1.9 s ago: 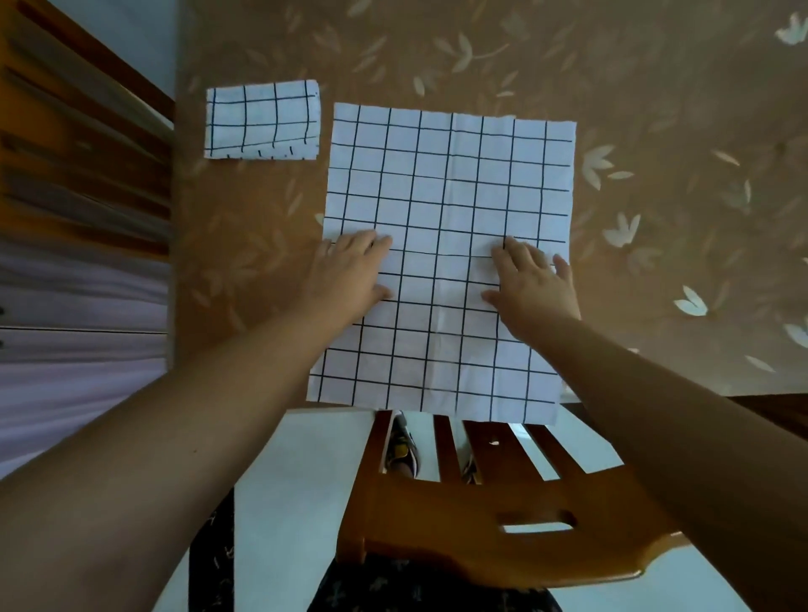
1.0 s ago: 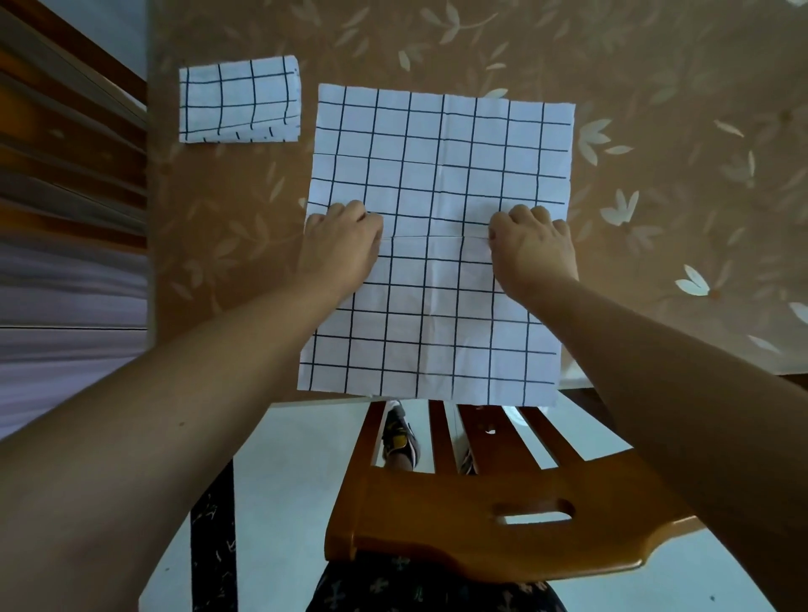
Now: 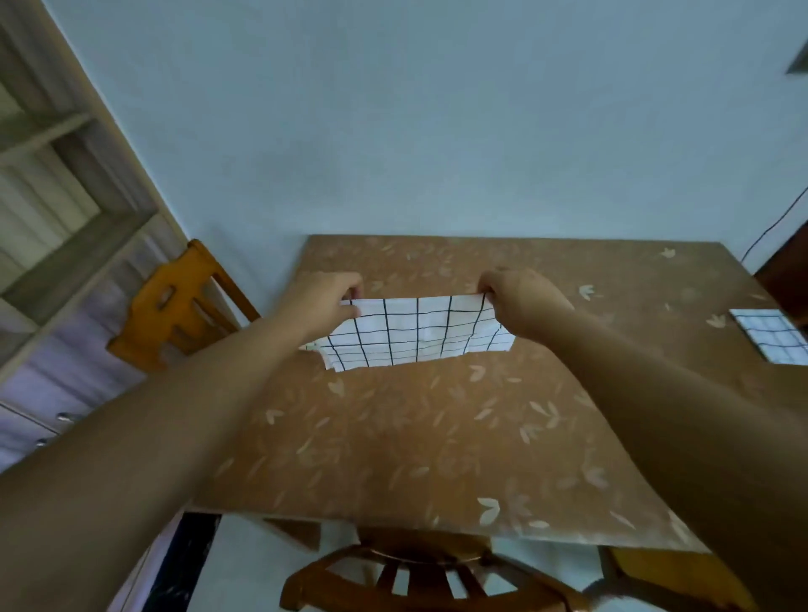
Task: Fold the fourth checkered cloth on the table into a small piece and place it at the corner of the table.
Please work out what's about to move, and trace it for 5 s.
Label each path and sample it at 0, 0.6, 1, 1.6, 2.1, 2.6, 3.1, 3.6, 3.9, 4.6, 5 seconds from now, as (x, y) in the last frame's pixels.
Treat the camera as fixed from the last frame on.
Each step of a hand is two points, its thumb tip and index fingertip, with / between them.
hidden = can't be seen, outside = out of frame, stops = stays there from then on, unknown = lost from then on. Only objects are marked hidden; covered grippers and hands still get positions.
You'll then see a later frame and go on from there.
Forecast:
white checkered cloth: (417, 328) (475, 315) (510, 316) (476, 304) (474, 335) (467, 332) (455, 325) (443, 322) (464, 333) (475, 277) (457, 288)
left hand: (359, 312)/(355, 304) (427, 288)/(436, 278) (472, 266)/(471, 275) (450, 231)/(479, 236) (441, 213)/(450, 218) (446, 230)/(456, 241) (419, 211)/(391, 241) (424, 206)/(419, 224) (473, 220)/(469, 240) (348, 211)/(426, 254) (418, 270)/(413, 260)
right hand: (501, 296)/(481, 294) (524, 235)/(511, 240) (532, 246)/(533, 252) (514, 261)/(501, 241) (478, 259)/(496, 270) (478, 269)/(502, 281) (494, 280)/(523, 296) (538, 310)/(538, 321) (499, 317)/(479, 288) (507, 251)/(492, 249) (506, 281)/(488, 266)

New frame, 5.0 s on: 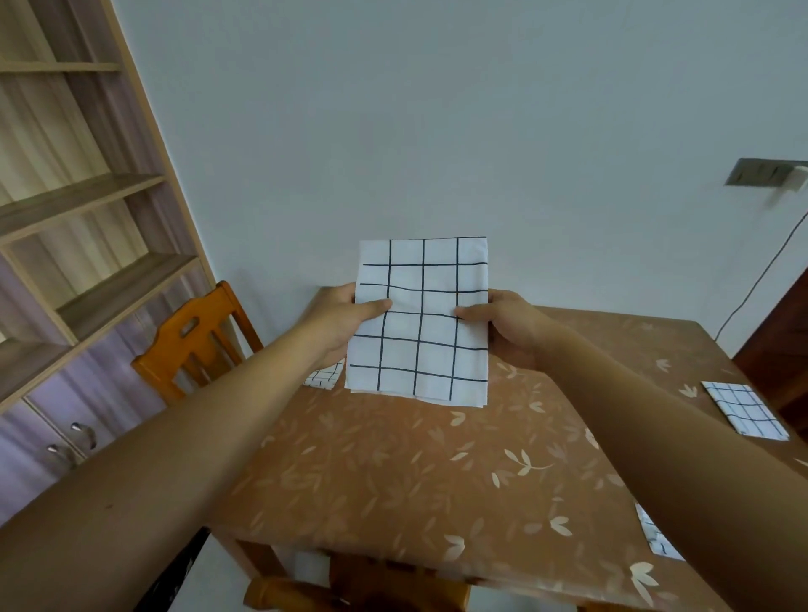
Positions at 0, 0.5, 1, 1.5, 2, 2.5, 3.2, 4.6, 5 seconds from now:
white checkered cloth: (420, 321) (427, 329) (419, 340) (434, 336) (430, 353) (434, 353) (413, 331) (397, 389) (392, 438)
left hand: (391, 304)/(390, 297) (377, 324)/(392, 308) (354, 302)/(372, 308) (388, 328)/(387, 284) (417, 327)/(395, 341) (400, 326)/(391, 341) (369, 322)/(367, 337) (346, 376)/(350, 364) (344, 443)/(354, 426)
right hand: (455, 316)/(445, 306) (482, 326)/(469, 319) (488, 304)/(469, 312) (482, 312)/(474, 279) (457, 303)/(453, 307) (459, 329)/(454, 317) (448, 309)/(467, 323) (443, 381)/(458, 369) (427, 449)/(426, 425)

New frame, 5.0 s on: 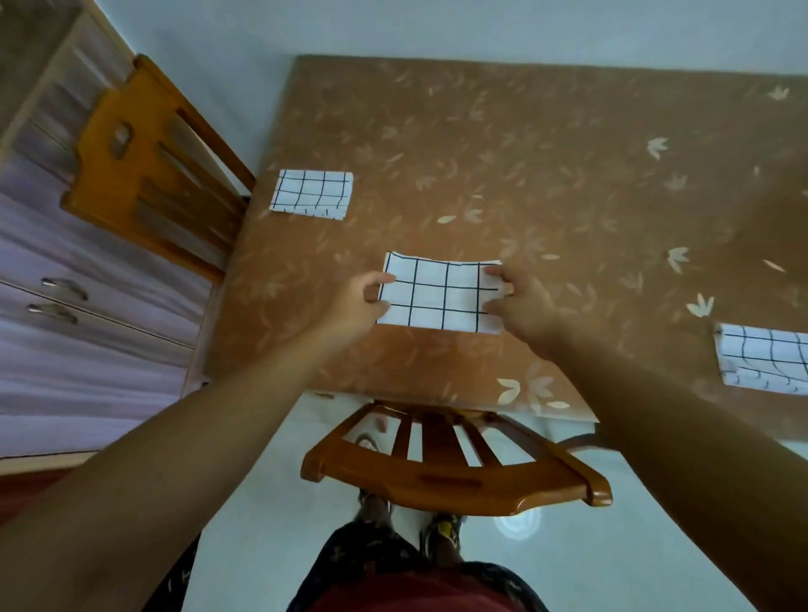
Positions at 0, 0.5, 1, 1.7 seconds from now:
white checkered cloth: (441, 294) (440, 338) stops
left hand: (380, 305)/(389, 281) (397, 361)/(401, 332) (429, 347)/(421, 321) (421, 359)/(411, 322)
right hand: (491, 307)/(486, 275) (479, 355)/(478, 314) (451, 348)/(459, 320) (446, 358)/(463, 321)

